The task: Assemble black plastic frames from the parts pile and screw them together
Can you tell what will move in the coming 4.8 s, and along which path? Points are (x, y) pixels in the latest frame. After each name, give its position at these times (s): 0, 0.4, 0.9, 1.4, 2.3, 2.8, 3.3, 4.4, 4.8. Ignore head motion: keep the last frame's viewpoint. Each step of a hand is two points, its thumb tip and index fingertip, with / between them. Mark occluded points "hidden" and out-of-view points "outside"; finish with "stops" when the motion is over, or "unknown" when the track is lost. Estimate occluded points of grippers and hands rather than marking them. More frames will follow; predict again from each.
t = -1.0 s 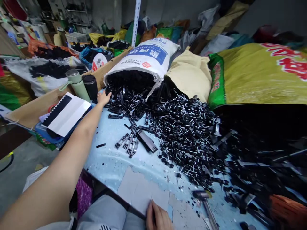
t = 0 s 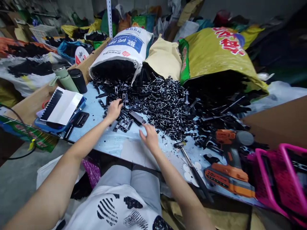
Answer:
black ribbed plastic frame body: (137, 118) (135, 122) (149, 152) (136, 160) (158, 160) (156, 146) (155, 149) (160, 161) (153, 156)
short black plastic link: hidden (128, 145) (138, 145) (132, 152) (144, 151) (150, 150) (142, 153) hidden hidden
left hand: (121, 105)/(121, 103) (124, 148)/(125, 143) (138, 147)/(141, 140) (139, 142)/(143, 138) (143, 148)/(144, 144) (153, 157)/(155, 149) (150, 157)/(144, 158) (132, 140)/(132, 135) (131, 125)/(131, 124)
right hand: (140, 131)/(141, 125) (133, 125)/(133, 119) (149, 147)/(146, 139) (139, 167)/(135, 155) (164, 144)/(165, 143) (158, 149)/(156, 145) (154, 153)/(157, 149) unknown

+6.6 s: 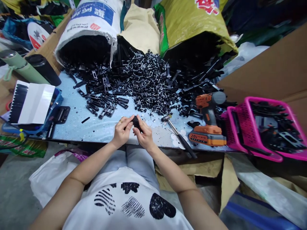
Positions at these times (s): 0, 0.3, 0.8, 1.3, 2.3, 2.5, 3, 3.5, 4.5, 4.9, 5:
black ribbed plastic frame body: (137, 125) (136, 126) (130, 134) (131, 131) (126, 134) (127, 133) (128, 133) (128, 133) (128, 133) (129, 133) (124, 133)
short black plastic link: (131, 123) (131, 124) hidden hidden hidden hidden (121, 140) stops
long black plastic arm: hidden hidden hidden hidden (139, 137) (139, 136) (149, 135) (143, 137) (151, 139) stops
left hand: (132, 124)/(135, 118) (131, 124)/(135, 118) (125, 131)/(126, 122) (126, 132)/(130, 127) (134, 139)/(133, 131) (135, 140)/(134, 131) (133, 111)/(135, 110) (123, 123)/(123, 122) (118, 128)/(116, 129) (122, 129)/(116, 126) (121, 133)/(115, 126)
right hand: (134, 129)/(135, 115) (133, 130)/(137, 116) (158, 111)/(159, 108) (177, 111)/(180, 108) (139, 138)/(141, 135) (141, 138)/(143, 135) (150, 117)/(149, 115) (143, 131)/(141, 130) (141, 140)/(138, 133) (137, 140)/(134, 131) (129, 139)/(126, 130)

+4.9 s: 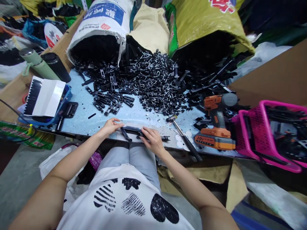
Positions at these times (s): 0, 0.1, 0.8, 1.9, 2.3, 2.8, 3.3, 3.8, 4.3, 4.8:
black ribbed plastic frame body: (133, 130) (128, 130) (138, 132) (148, 164) (141, 112) (135, 110) stops
long black plastic arm: (156, 138) (154, 138) (150, 137) (152, 170) hidden hidden hidden hidden hidden hidden
black ribbed plastic frame body: hidden hidden hidden hidden hidden hidden (130, 75) (134, 129) (143, 127) (144, 126)
short black plastic link: hidden hidden hidden hidden hidden hidden (109, 86) (120, 115) (134, 121) (137, 124)
left hand: (126, 126)/(121, 122) (126, 130)/(119, 123) (136, 137)/(138, 128) (139, 164)/(150, 147) (144, 117)/(140, 107) (119, 92)/(116, 91) (112, 87)/(109, 84) (122, 117)/(122, 112) (134, 124)/(137, 119) (137, 125)/(140, 118)
right hand: (140, 137)/(138, 129) (133, 136)/(130, 127) (148, 139)/(156, 137) (144, 136)/(137, 126) (143, 84)/(144, 82) (130, 72)/(131, 74) (132, 84)/(133, 79) (130, 132)/(131, 119) (143, 124)/(141, 116) (144, 131)/(142, 118)

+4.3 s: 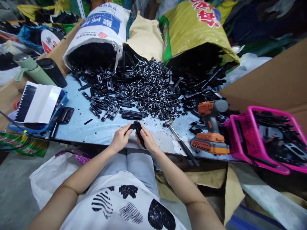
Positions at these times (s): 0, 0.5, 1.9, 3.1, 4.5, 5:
black ribbed plastic frame body: (140, 133) (141, 132) (135, 136) (128, 135) (132, 133) (135, 134)
short black plastic link: (131, 127) (134, 130) hidden hidden (124, 138) (126, 141)
long black plastic arm: hidden hidden (171, 94) (142, 139) (146, 140) (147, 142)
left hand: (131, 130)/(133, 125) (134, 131)/(137, 124) (132, 137)/(134, 133) (141, 146)/(137, 135) (121, 128)/(121, 128) (125, 131)/(127, 128)
right hand: (140, 130)/(137, 121) (141, 137)/(139, 124) (169, 100)/(167, 95) (145, 141)/(147, 139) (146, 130)/(145, 128) (150, 135)/(147, 135)

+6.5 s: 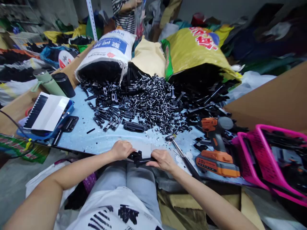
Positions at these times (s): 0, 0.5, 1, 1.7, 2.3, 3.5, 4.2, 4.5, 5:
black ribbed plastic frame body: (135, 155) (142, 203) (132, 139) (132, 130) stops
long black plastic arm: (147, 160) (150, 206) hidden hidden hidden hidden hidden hidden hidden
black ribbed plastic frame body: hidden hidden hidden hidden (135, 94) (152, 151) (145, 142) (141, 140) (136, 134)
short black plastic link: hidden hidden hidden hidden hidden (133, 142) (137, 141) (135, 139) (129, 136)
left hand: (135, 151)/(130, 151) (128, 201)/(141, 188) (140, 148)/(141, 134) (123, 118)/(121, 110) (115, 98)/(113, 98) (130, 145)/(133, 141) (135, 143)/(138, 136) (132, 142)/(135, 134) (130, 138)/(131, 129)
right hand: (147, 165)/(154, 161) (142, 188)/(130, 169) (139, 126)/(136, 123) (134, 91)/(133, 90) (139, 97)/(136, 96) (150, 143)/(148, 137) (142, 144)/(140, 132) (140, 143)/(139, 130) (133, 139)/(132, 127)

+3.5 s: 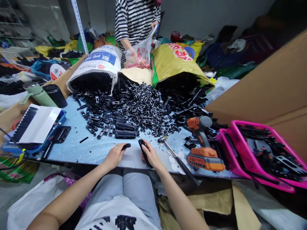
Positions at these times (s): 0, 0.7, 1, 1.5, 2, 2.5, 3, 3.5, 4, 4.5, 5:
black ribbed plastic frame body: (145, 153) (138, 144) (134, 143) (128, 137) (128, 140) (130, 139) (131, 146) (129, 145) (133, 150) stops
short black plastic link: (126, 146) (130, 144) (127, 142) (122, 139) (121, 140) (122, 145) (123, 150) (123, 154) stops
left hand: (124, 150)/(126, 145) (128, 147)/(131, 140) (125, 145)/(128, 138) (122, 141)/(123, 133) (122, 139)/(123, 135) (125, 141)/(127, 132) (124, 140)/(128, 135) (122, 145)/(121, 141) (122, 149)/(122, 142) (120, 153)/(120, 145) (119, 152)/(120, 146)
right hand: (143, 146)/(141, 139) (135, 147)/(132, 135) (132, 145)/(131, 134) (126, 142)/(124, 130) (128, 143)/(127, 132) (128, 143)/(126, 132) (127, 146)/(128, 134) (128, 148)/(126, 142) (135, 124)/(132, 116) (164, 36)/(164, 50) (158, 89)/(164, 92)

